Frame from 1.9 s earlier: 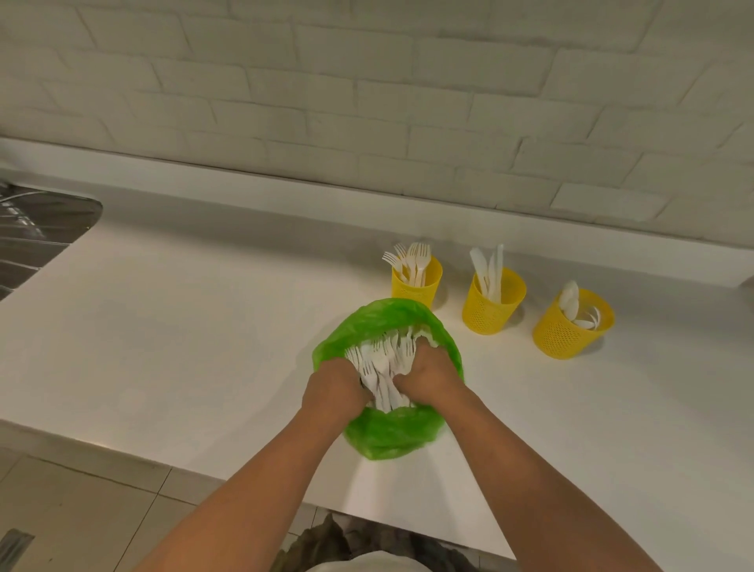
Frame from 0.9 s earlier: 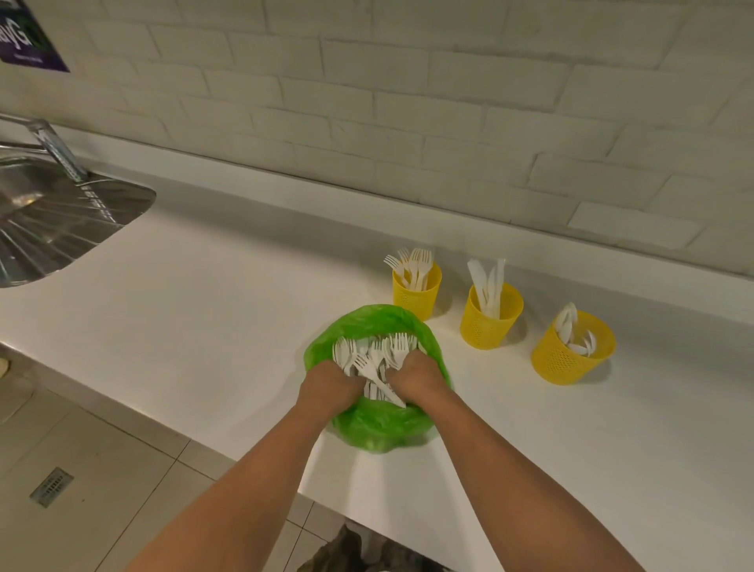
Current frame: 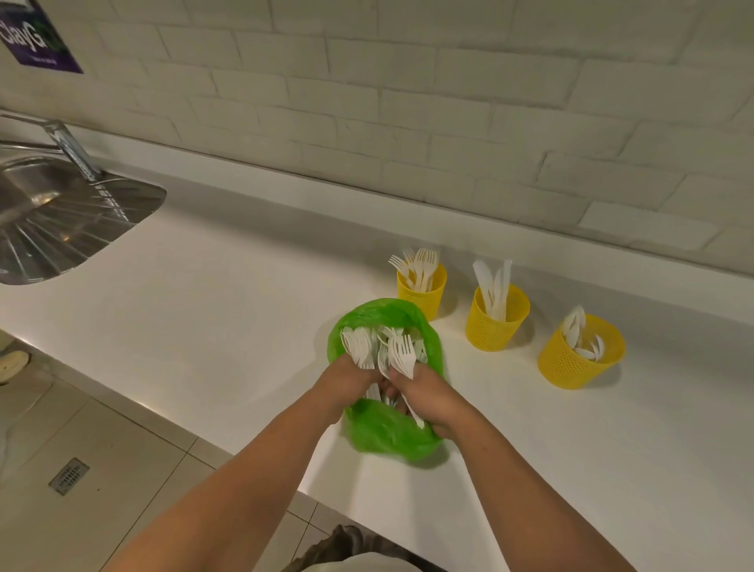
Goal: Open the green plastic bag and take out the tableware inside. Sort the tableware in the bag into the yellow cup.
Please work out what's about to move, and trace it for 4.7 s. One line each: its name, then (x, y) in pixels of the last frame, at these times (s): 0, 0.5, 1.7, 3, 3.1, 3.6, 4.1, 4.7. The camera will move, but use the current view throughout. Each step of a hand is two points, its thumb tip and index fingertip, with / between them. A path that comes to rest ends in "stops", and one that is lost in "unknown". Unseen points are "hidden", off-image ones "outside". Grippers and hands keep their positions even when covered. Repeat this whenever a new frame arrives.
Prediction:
green plastic bag: (386, 380) (383, 380) (405, 399) stops
bunch of white plastic forks: (359, 350) (351, 353) (350, 327) (398, 269) (404, 269) (417, 279) (421, 275) (443, 299)
handful of white plastic cutlery: (403, 363) (388, 356) (425, 376) (454, 346) (456, 347) (462, 355) (465, 346) (495, 314)
left hand: (385, 378)/(382, 372) (360, 373)/(352, 389) (379, 328)/(375, 338) (430, 267)/(427, 282) (436, 265)/(435, 281) (455, 286)/(442, 299) (457, 269)/(436, 309) (471, 292)/(479, 316)
right hand: (390, 372)/(385, 384) (388, 379)/(395, 377) (413, 401)/(409, 397) (422, 358)/(432, 371) (422, 357)/(431, 367) (424, 368)/(431, 371) (429, 359)/(437, 370) (464, 304)/(448, 300)

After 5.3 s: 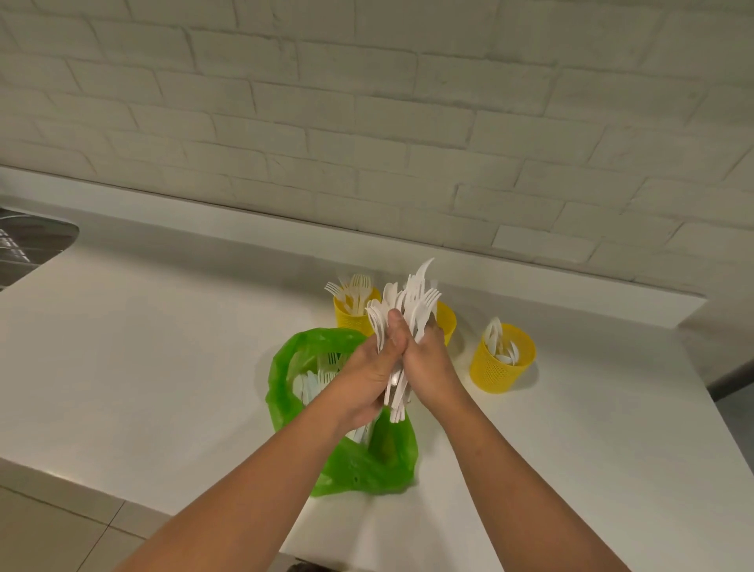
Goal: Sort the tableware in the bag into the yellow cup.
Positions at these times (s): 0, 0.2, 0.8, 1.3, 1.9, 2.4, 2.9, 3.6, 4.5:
bunch of white plastic forks: (398, 330) (399, 322) (392, 306) (386, 313) (392, 312) (386, 310) (409, 333) (445, 295) (447, 331)
left hand: (413, 321)/(421, 322) (420, 325)/(416, 312) (415, 316)/(415, 295) (405, 339)/(405, 318) (415, 340)/(410, 322) (417, 323)/(415, 304) (442, 349)/(436, 326) (452, 327)/(427, 306) (435, 315)/(445, 328)
right hand: (386, 309)/(392, 301) (417, 289)/(397, 288) (404, 285)/(404, 281) (437, 258)/(440, 232) (410, 231)/(393, 232) (399, 305)/(403, 311) (452, 327)/(448, 331) (429, 303)/(411, 302) (437, 320)/(425, 316)

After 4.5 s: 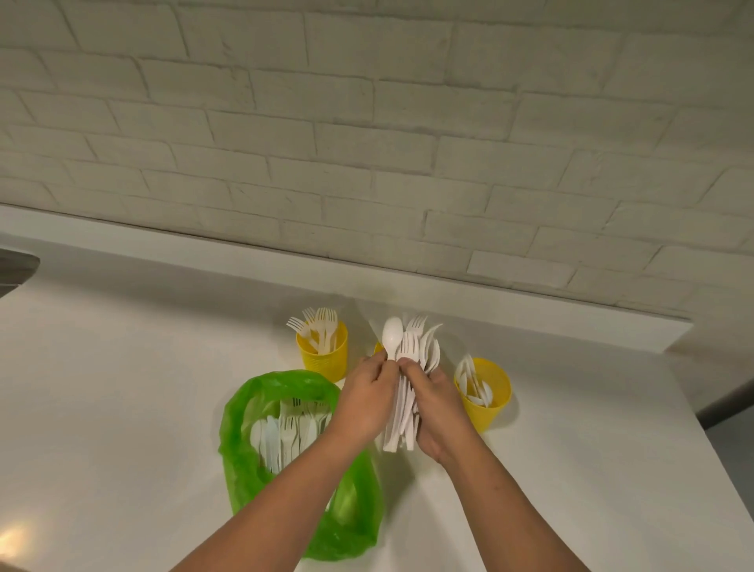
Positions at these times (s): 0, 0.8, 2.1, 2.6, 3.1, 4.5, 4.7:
bunch of white plastic forks: (410, 375) (406, 376) (432, 392) (465, 368) (566, 365) (547, 392) (534, 396)
bunch of white plastic spoons: (392, 339) (371, 340) (319, 301) (353, 326) (423, 323) hidden hidden
left hand: (395, 359)/(408, 371) (383, 346)/(395, 347) (322, 282)/(335, 283) (382, 319)/(388, 341) (437, 342)/(427, 353) (516, 352)/(517, 343) (519, 370)/(513, 370)
right hand: (400, 362)/(389, 357) (393, 377)/(396, 347) (417, 393)/(408, 383) (450, 356)/(427, 342) (538, 342)/(548, 347) (524, 385)/(520, 366) (511, 401)/(494, 369)

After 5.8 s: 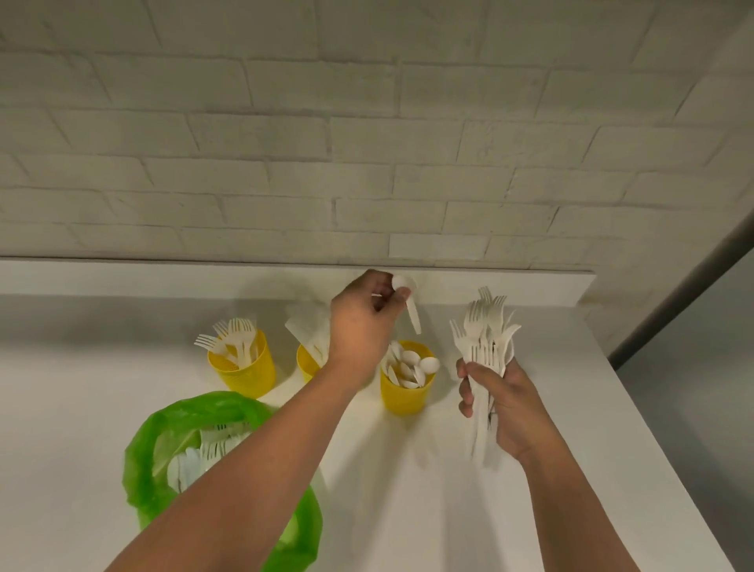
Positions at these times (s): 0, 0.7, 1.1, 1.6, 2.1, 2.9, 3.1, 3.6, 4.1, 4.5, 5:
bunch of white plastic forks: (485, 360) (427, 353) (382, 342) (358, 364) (313, 340) (283, 329) (260, 338) (199, 334) (158, 333) (168, 335) (176, 344)
left hand: (405, 288)/(397, 292) (411, 298)/(426, 319) (419, 354)/(415, 346) (385, 333)/(396, 333) (340, 324)/(347, 324) (337, 332)/(328, 320) (320, 345)/(307, 336) (235, 342)/(217, 331) (187, 364)/(159, 321) (186, 358)/(173, 324) (190, 378)/(163, 333)
right hand: (467, 368)/(464, 347) (405, 392)/(403, 381) (376, 363)/(390, 343) (349, 417)/(369, 313) (355, 360)/(352, 309) (340, 360)/(330, 346) (318, 374)/(311, 358) (225, 340)/(231, 329) (164, 347)/(169, 335) (179, 347)/(188, 339) (161, 374)/(170, 344)

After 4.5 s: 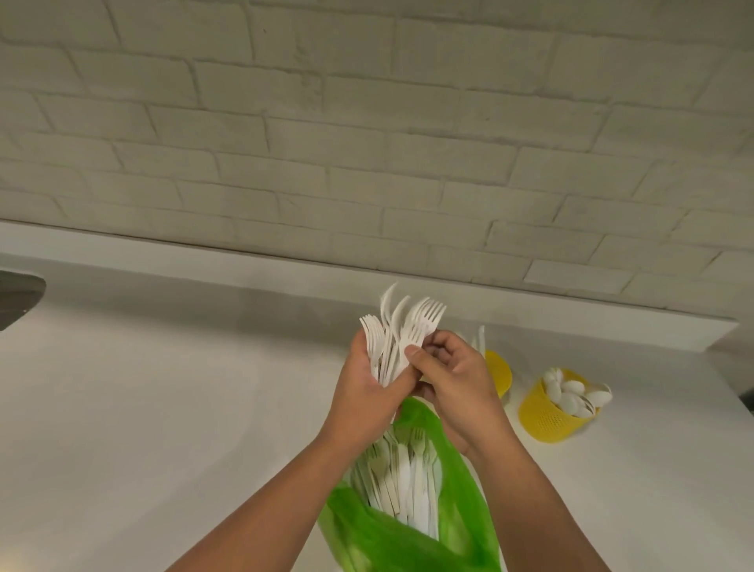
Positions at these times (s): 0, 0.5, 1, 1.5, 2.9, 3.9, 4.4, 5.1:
bunch of white plastic forks: (396, 337) (402, 347) (401, 353) (374, 351) (357, 337) (383, 335) (368, 323) (395, 305)
small bunch of white plastic forks: hidden hidden (425, 361) (419, 365) (410, 309) (407, 330) (405, 341) hidden
left hand: (414, 361)/(398, 328) (414, 380)/(399, 336) (388, 365)/(394, 336) (393, 364)/(395, 339) (384, 334)/(376, 343) (408, 351)/(395, 323) (395, 312)/(390, 339) (422, 317)/(403, 318)
right hand: (409, 350)/(412, 344) (389, 374)/(391, 346) (399, 369)/(390, 354) (403, 363)/(394, 354) (382, 309)/(386, 319) (392, 297)/(374, 290) (420, 296)/(414, 276) (398, 346)/(393, 348)

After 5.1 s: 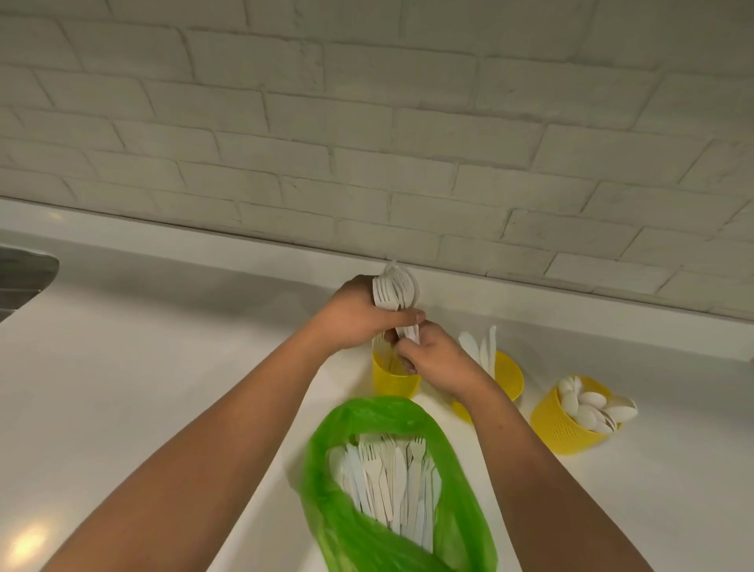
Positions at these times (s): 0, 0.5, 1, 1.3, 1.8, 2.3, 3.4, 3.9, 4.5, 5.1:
bunch of white plastic forks: (397, 301) (396, 321) (401, 335) (401, 344) (400, 347) stops
left hand: (424, 317)/(404, 316) (416, 332)/(396, 325) (412, 353)/(397, 317) (415, 361)/(402, 313) (409, 361)/(403, 314) (396, 330)/(399, 314) (373, 509)/(353, 452) (339, 495)/(348, 455) (348, 501)/(352, 464) (356, 501)/(352, 460)
right hand: (398, 345)/(392, 348) (413, 350)/(412, 321) (412, 330)/(411, 310) (414, 341)/(415, 314) (414, 347)/(406, 317) (422, 368)/(408, 336) (381, 511)/(424, 479) (365, 497)/(404, 475) (408, 505)/(413, 480) (410, 492)/(433, 472)

